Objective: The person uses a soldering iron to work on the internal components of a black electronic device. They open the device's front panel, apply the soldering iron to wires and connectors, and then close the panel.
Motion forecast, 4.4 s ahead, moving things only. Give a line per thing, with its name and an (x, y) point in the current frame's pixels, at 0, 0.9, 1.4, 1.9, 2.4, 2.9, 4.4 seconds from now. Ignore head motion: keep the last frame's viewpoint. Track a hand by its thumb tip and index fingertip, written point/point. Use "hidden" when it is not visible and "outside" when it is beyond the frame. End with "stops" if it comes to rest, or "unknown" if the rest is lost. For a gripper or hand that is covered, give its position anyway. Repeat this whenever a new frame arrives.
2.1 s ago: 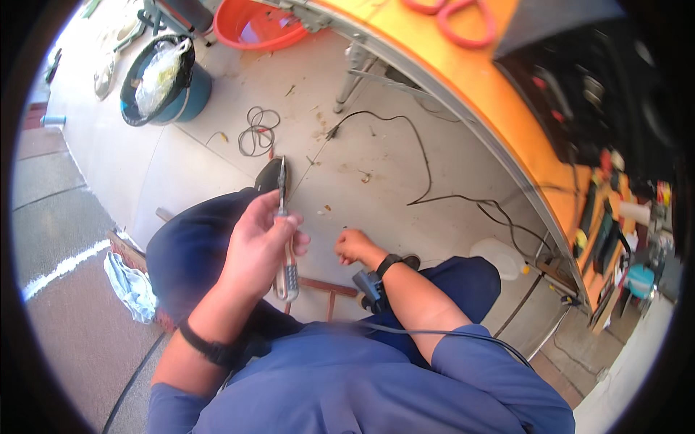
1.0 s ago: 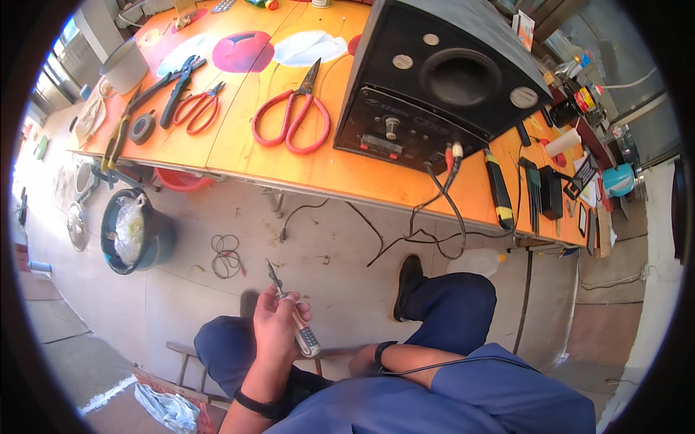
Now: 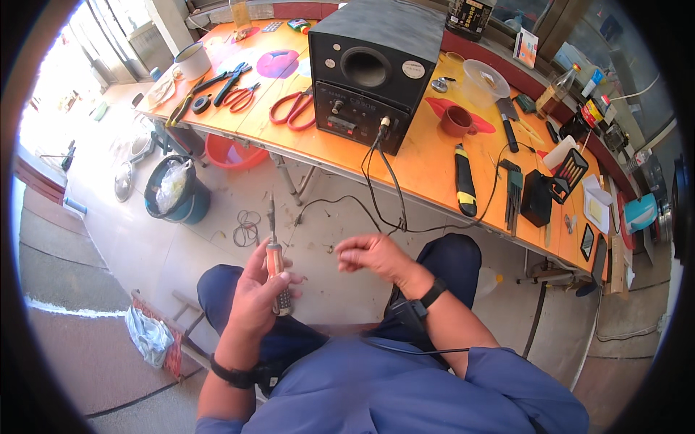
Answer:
screwdriver-like tool with red and white striped handle: (275, 260) (325, 293) (327, 301) (323, 303) (325, 291) (340, 277) (352, 249)
left hand: (287, 274)/(276, 246) (316, 315)/(316, 288) (319, 320)/(322, 295) (304, 314)/(324, 297) (321, 314)/(318, 290) (339, 310)/(327, 275) (353, 267)/(352, 255)
right hand: (344, 254)/(337, 251) (379, 230)/(370, 217) (379, 234)/(372, 221) (377, 230)/(370, 214) (382, 219)/(375, 204) (390, 205)/(381, 202) (390, 180)/(383, 179)

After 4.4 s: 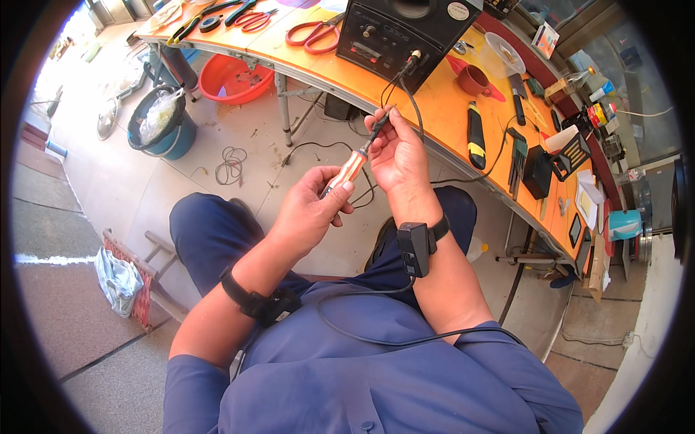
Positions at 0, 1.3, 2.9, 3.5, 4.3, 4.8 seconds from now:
screwdriver-like tool with red and white striped handle: (352, 167) (358, 165) (360, 164) (343, 191) (334, 187) (334, 187)
left hand: (351, 182)/(349, 175) (358, 185)/(353, 170) (362, 184)/(357, 170) (343, 210)/(343, 195) (334, 206)/(335, 190) (335, 207)/(334, 190)
right hand: (396, 109)/(388, 109) (398, 107)/(392, 107) (399, 107)/(392, 106) (368, 131)/(365, 131) (349, 125)/(344, 126) (350, 125)/(345, 126)

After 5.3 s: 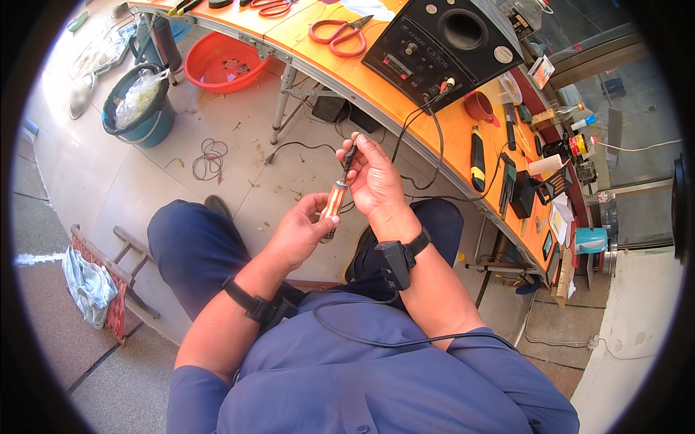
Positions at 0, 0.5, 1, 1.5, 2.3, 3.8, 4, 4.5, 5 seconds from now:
screwdriver-like tool with red and white striped handle: (337, 197) (335, 197) (298, 193) (274, 115) (460, 159) (470, 113) (467, 114) stops
left hand: (338, 217)/(336, 200) (337, 217)/(334, 200) (292, 212)/(296, 190) (270, 134)/(265, 119) (419, 134)/(411, 121) (390, 23)/(378, 22) (392, 21)/(378, 21) (390, 18)/(372, 15) (388, 19)/(372, 22)

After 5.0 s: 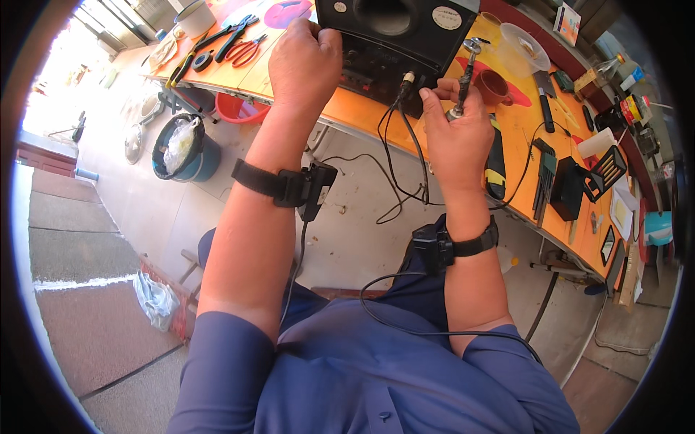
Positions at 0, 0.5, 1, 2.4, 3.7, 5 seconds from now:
screwdriver-like tool with red and white striped handle: (456, 112) (458, 105) (460, 98) hidden (457, 100) (462, 119)
left hand: (326, 32)/(318, 41) (327, 33)/(320, 42) (328, 30)/(318, 37) (323, 31)/(321, 42) (326, 30)/(332, 42) (309, 50)/(323, 59)
right hand: (427, 92)/(443, 85) (427, 84)/(439, 83) (431, 74)/(443, 75) unknown

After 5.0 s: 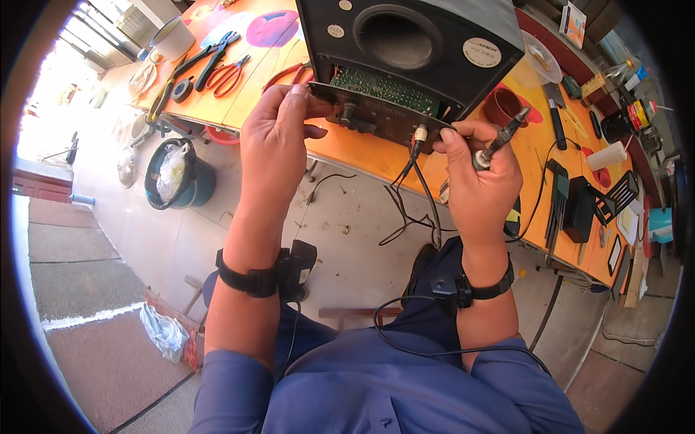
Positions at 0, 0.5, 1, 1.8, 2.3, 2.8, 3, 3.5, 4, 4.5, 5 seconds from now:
screwdriver-like tool with red and white striped handle: (481, 161) (489, 164) (486, 172) (500, 175) (525, 160) (534, 150) (535, 149) (530, 146) hidden hidden hidden
black speaker panel with circuit board: (378, 118) (378, 121) (378, 124) (387, 150) (403, 184) (415, 199) (415, 203) (415, 205) (410, 199) (410, 199) (421, 200)
left hand: (299, 83)/(316, 91) (293, 89)/(311, 88) (297, 89)/(314, 86) (299, 151)/(309, 151) (362, 247)/(353, 221) (369, 267)/(361, 241) (366, 268)/(359, 242) (365, 261)/(360, 240) (354, 233)/(340, 163) (352, 228)/(338, 161) (355, 233)/(341, 167)
right hand: (447, 131)/(452, 129) (451, 135)/(461, 132) (449, 146)/(459, 144) (471, 155)/(475, 147) (497, 158)/(505, 150) (506, 162)/(510, 152) (504, 163)/(511, 154) (501, 159)/(511, 149) (509, 156)/(517, 145) (509, 157)/(516, 144) (521, 163)/(527, 150)

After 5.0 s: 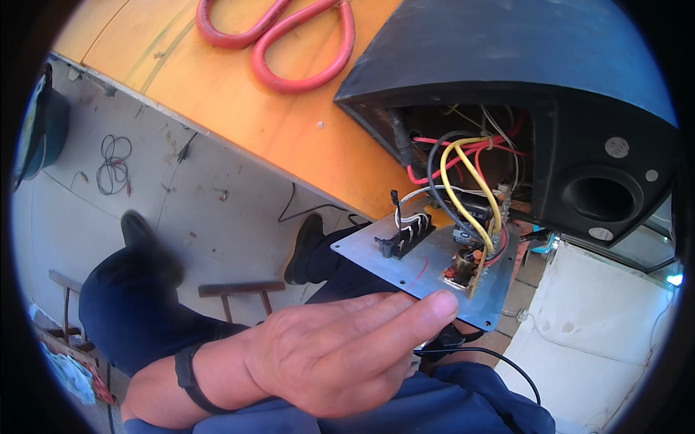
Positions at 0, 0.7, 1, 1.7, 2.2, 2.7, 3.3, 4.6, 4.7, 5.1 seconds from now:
screwdriver-like tool with red and white striped handle: hidden hidden hidden hidden hidden (489, 242) (472, 242) (478, 235) (476, 233) (467, 232)
black speaker panel with circuit board: (429, 260) (438, 254) (435, 254) (434, 249) (427, 244) (440, 227) (435, 183) (448, 165) (448, 163) (440, 161)
left hand: (390, 331)/(449, 295) (402, 343)/(404, 333) (400, 340)/(405, 333) (391, 335)/(395, 331) (387, 337)/(387, 330) (348, 292)/(344, 287) (325, 239)/(317, 230) (329, 207)/(329, 197) (329, 207)/(329, 196) (347, 195)/(336, 189)
right hand: (507, 229)/(510, 214) (507, 227)/(514, 206) (507, 229)/(513, 206) (502, 229)/(503, 214) (502, 232)/(504, 219) (505, 227)/(508, 216) (515, 208)/(512, 197) (507, 197)/(503, 194) (505, 197)/(501, 194) (495, 197)/(492, 192)

